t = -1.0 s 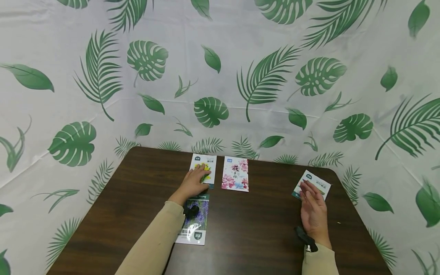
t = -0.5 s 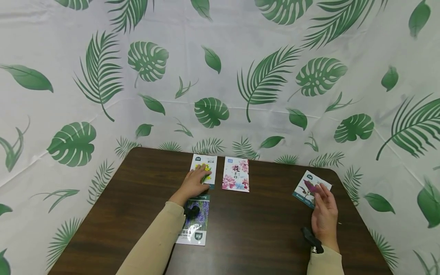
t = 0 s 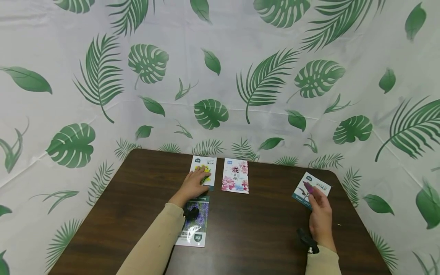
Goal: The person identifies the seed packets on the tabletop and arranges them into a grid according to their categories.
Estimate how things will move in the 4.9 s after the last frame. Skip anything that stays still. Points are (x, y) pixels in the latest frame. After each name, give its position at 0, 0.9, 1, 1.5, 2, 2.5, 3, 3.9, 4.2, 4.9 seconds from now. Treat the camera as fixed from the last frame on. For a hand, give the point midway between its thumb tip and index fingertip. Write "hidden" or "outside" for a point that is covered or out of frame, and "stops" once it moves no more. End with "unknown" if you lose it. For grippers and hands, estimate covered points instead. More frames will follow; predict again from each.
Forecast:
white seed packet with purple vegetable picture: (311, 191) (299, 190) (296, 192) (293, 195) (291, 194) (287, 199) (284, 203) (265, 221) (258, 226) (244, 233)
right hand: (314, 190) (300, 195) (298, 196) (292, 198) (288, 200) (284, 203) (281, 207) (261, 222) (253, 228) (239, 235)

